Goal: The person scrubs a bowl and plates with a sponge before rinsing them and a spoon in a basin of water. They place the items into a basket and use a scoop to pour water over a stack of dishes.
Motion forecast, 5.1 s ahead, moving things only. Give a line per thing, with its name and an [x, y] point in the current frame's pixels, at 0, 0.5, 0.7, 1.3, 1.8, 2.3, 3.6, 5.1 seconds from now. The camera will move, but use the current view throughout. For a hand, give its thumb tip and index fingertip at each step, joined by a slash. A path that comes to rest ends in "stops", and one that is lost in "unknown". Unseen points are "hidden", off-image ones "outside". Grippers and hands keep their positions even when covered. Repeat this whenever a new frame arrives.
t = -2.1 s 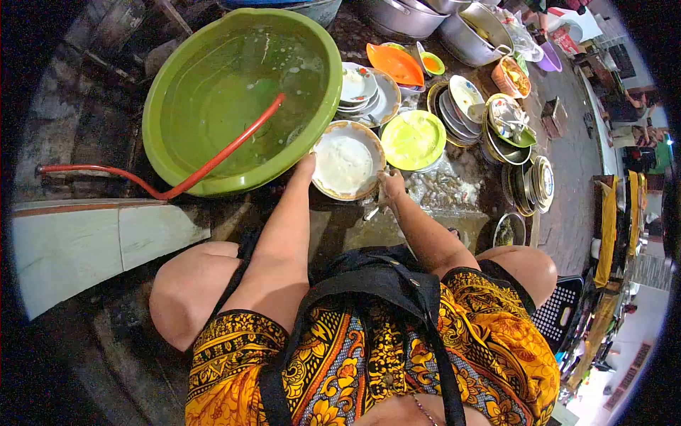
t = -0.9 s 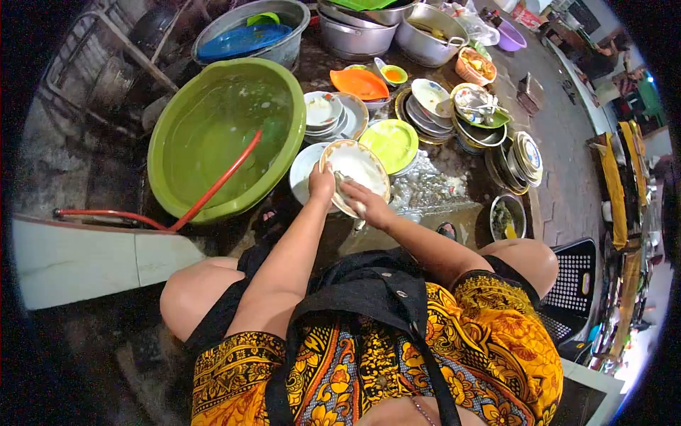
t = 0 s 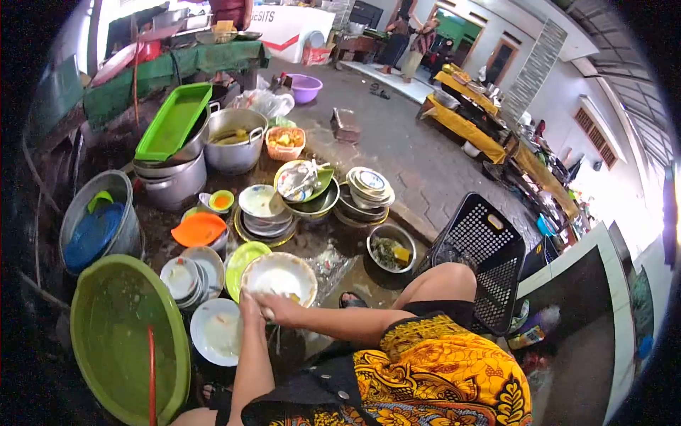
white plate with gold patterned rim: [280, 283] [282, 274] [271, 273] [291, 282] [266, 281] [260, 279] [255, 273] [229, 288]
white plate with small flower print: [219, 331] [219, 331] [219, 331] [219, 331] [219, 331] [219, 331] [219, 331] [239, 340]
soapy yellow sponge: [266, 309] [270, 300] [270, 272] [277, 268] [278, 284] [270, 270] [292, 281] [231, 369]
left hand: [243, 285]/[251, 280] [247, 275]/[258, 270] [239, 275]/[248, 270] [257, 277]/[261, 276] [244, 275]/[261, 270] [229, 282]/[240, 274] [231, 314]/[227, 302] [211, 357]/[218, 353]
right hand: [264, 314]/[254, 294] [265, 305]/[257, 286] [277, 278]/[272, 264] [283, 276]/[274, 257] [277, 292]/[270, 278] [275, 276]/[272, 261] [277, 265]/[288, 258] [231, 370]/[215, 360]

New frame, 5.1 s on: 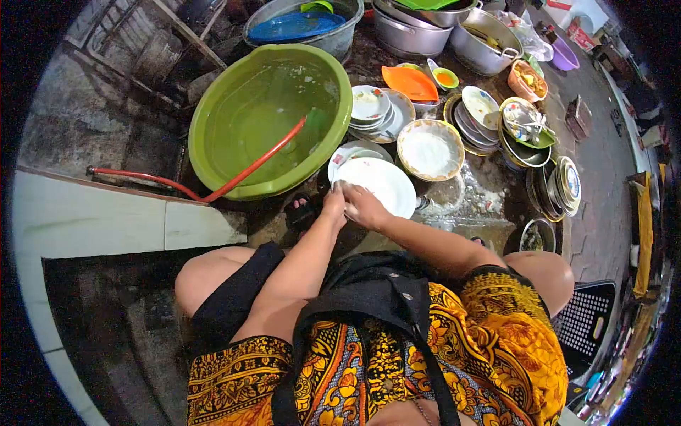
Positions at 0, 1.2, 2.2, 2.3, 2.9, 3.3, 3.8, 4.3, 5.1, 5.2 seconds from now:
white plate with small flower print: [376, 189] [409, 164] [417, 168] [420, 161] [428, 145] [420, 142] [412, 142] stops
small white floral bowl: [362, 155] [362, 155] [362, 155] [362, 155] [362, 155] [362, 155] [370, 171] [354, 168] [365, 180] [360, 180]
soapy yellow sponge: [348, 202] [382, 182] [405, 137] [432, 126] [450, 177] [454, 190] [431, 173] [379, 177] [364, 187] [376, 183]
left hand: [336, 180]/[344, 182] [366, 150]/[390, 154] [396, 143]/[408, 144] [399, 138]/[411, 139] [439, 165]/[440, 166] [401, 170]/[404, 151] [358, 181]/[354, 180] [342, 171]/[339, 163] [350, 171]/[355, 173] [351, 170]/[358, 172]
right hand: [348, 203]/[343, 184] [390, 194]/[389, 185] [407, 136]/[404, 124] [433, 128]/[433, 119] [459, 152]/[455, 150] [456, 174]/[463, 170] [441, 157]/[440, 151] [379, 175]/[387, 154] [372, 197]/[371, 179] [384, 187]/[381, 173]

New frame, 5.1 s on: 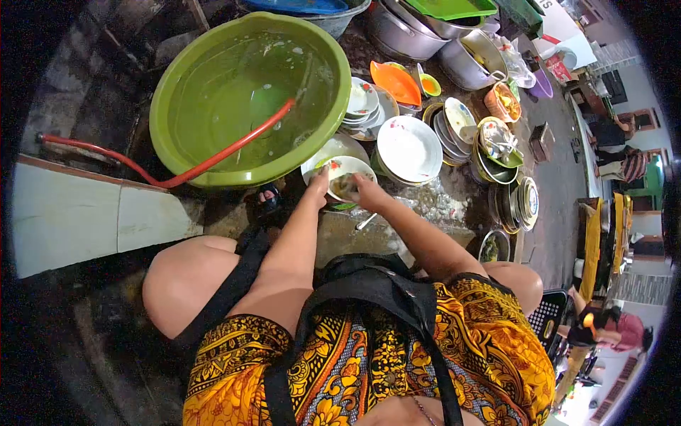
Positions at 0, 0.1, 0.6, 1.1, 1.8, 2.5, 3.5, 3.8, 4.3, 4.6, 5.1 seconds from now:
small white floral bowl: [349, 179] [350, 179] [370, 185] [372, 183] [360, 165] [411, 148] stops
small lime green bowl: hidden [325, 167] [325, 167] [325, 167] [325, 167] [325, 167] [359, 173] [362, 171] [358, 183] [357, 191] [402, 143]
white plate with small flower print: [328, 154] [328, 154] [328, 154] [328, 154] [328, 154] [328, 154] [328, 154] [328, 154] [328, 154] [328, 154] [338, 165]
soapy yellow sponge: [344, 185] [356, 182] [368, 166] [348, 187] [381, 164] [434, 169] [448, 169] [360, 184] [359, 194] [360, 194] [362, 184]
left hand: [327, 166]/[330, 167] [332, 165]/[336, 168] [351, 165]/[353, 175] [348, 169]/[357, 177] [336, 145]/[349, 148] [363, 163]/[358, 145] [345, 168]/[348, 165] [359, 163]/[363, 171] [351, 169]/[360, 181] [356, 174]/[363, 186] [311, 176]/[298, 175]
right hand: [351, 196]/[352, 177] [365, 188]/[363, 173] [362, 180]/[362, 166] [349, 194]/[352, 181] [371, 175]/[387, 156] [425, 166]/[426, 164] [442, 167]/[453, 167] [355, 183]/[360, 174] [358, 199]/[361, 188] [358, 204]/[361, 190] [401, 152]/[408, 141]

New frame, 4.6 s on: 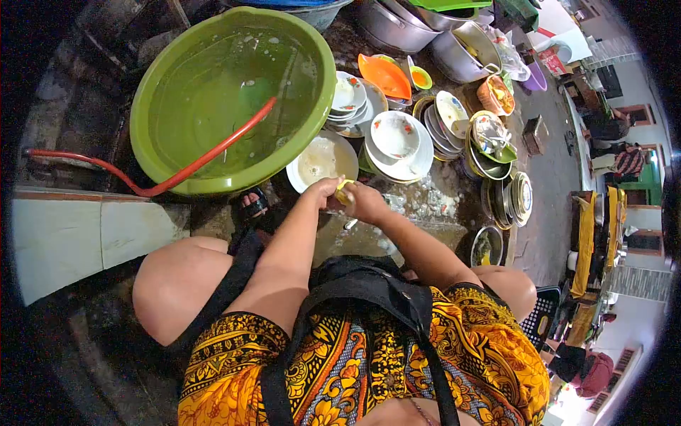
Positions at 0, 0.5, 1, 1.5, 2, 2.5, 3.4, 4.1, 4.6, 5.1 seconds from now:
small lime green bowl: [344, 192] [391, 140] [394, 134] stops
white plate with small flower print: [321, 162] [323, 165] [333, 158] [364, 199] [382, 208] [390, 204] [395, 188] [401, 176] [450, 156] [413, 141]
soapy yellow sponge: [347, 195] [348, 184] [350, 174] [345, 165] [354, 180] [361, 181] [351, 192] [430, 172] [460, 161] hidden
left hand: [343, 173]/[350, 185] [297, 175]/[285, 174] [311, 172]/[304, 166] [312, 175]/[312, 180] [324, 174]/[330, 184] [337, 171]/[340, 177] [335, 153]/[352, 160] [358, 142]/[365, 140] [435, 174]/[434, 170] [322, 166]/[310, 149]
right hand: [345, 205]/[348, 191] [389, 150]/[397, 138] [344, 179]/[355, 164] [340, 181]/[342, 162] [355, 194]/[357, 172] [361, 190]/[364, 170] [362, 202]/[357, 189] [424, 174]/[438, 171] [472, 139]/[454, 132] [434, 158]/[431, 156]

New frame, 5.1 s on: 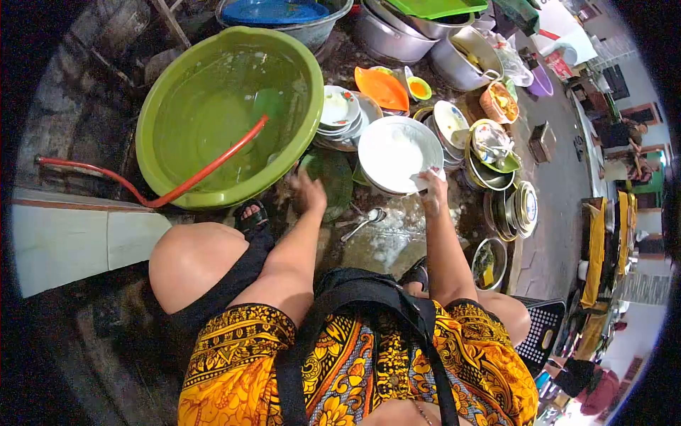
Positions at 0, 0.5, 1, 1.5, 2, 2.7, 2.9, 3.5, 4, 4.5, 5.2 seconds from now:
white plate with small flower print: [400, 154] [448, 197] [429, 225] [416, 228] [423, 236] stops
green leaf-pattern plate: [328, 183] [333, 180] [323, 188] [327, 205] [349, 214] [350, 222] [346, 212] [349, 199] [394, 198] [443, 189] [432, 232]
soapy yellow sponge: hidden hidden hidden hidden hidden [358, 184] [320, 207] [330, 213] [358, 229] [421, 221] [461, 246]
left hand: [316, 180]/[304, 164] [316, 193]/[313, 190] [291, 187]/[291, 185] [292, 193]/[292, 192] [307, 180]/[311, 180] [321, 181]/[322, 185] [303, 179]/[310, 180] [307, 171]/[313, 173] [353, 174]/[355, 173] [408, 186]/[395, 174] [413, 223]/[398, 212]
right hand: [428, 170]/[425, 168] [454, 224]/[455, 220] [432, 247]/[432, 247] [429, 243]/[424, 244] [446, 257]/[449, 262] [345, 190]/[353, 176] [316, 208]/[322, 199] [332, 225]/[327, 213] [366, 232]/[370, 222] [428, 205]/[431, 200] [473, 241]/[462, 235]

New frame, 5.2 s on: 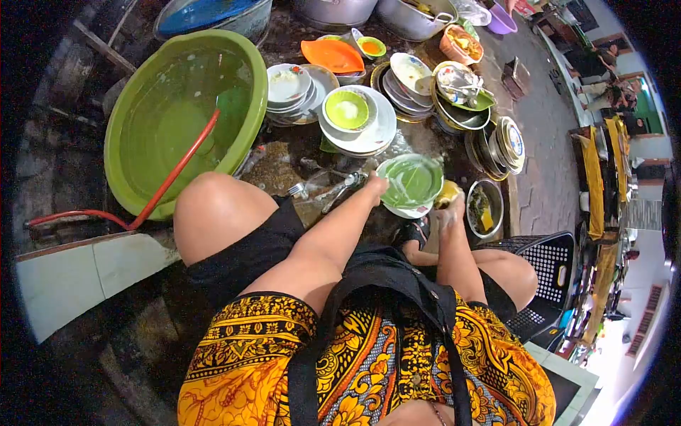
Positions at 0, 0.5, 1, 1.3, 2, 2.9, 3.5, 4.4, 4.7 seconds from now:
green leaf-pattern plate: [409, 182] [394, 149] stops
soapy yellow sponge: [448, 193] [345, 164] [314, 188] [312, 189] [321, 172] [304, 124] [348, 140] [437, 175] [396, 167]
metal fork: [305, 190] [305, 190] [296, 187] [296, 189] [304, 161] [305, 149] [345, 174] [367, 135] [367, 135]
metal spoon: [338, 195] [338, 195] [338, 195] [338, 195] [338, 195] [338, 195] [338, 195] [348, 186] [350, 189]
left hand: [391, 179]/[374, 171] [363, 193]/[359, 199] [297, 186]/[299, 186] [295, 187]/[294, 186] [309, 163]/[315, 167] [305, 156]/[307, 152] [328, 173]/[330, 166] [343, 195]/[337, 187] [338, 195]/[338, 192]
right hand: [459, 185]/[446, 181] [346, 172]/[344, 160] [320, 190]/[325, 181] [320, 187]/[323, 182] [318, 179]/[324, 172] [317, 126]/[314, 117] [344, 147]/[351, 141] [433, 176]/[440, 170] [395, 172]/[395, 160]

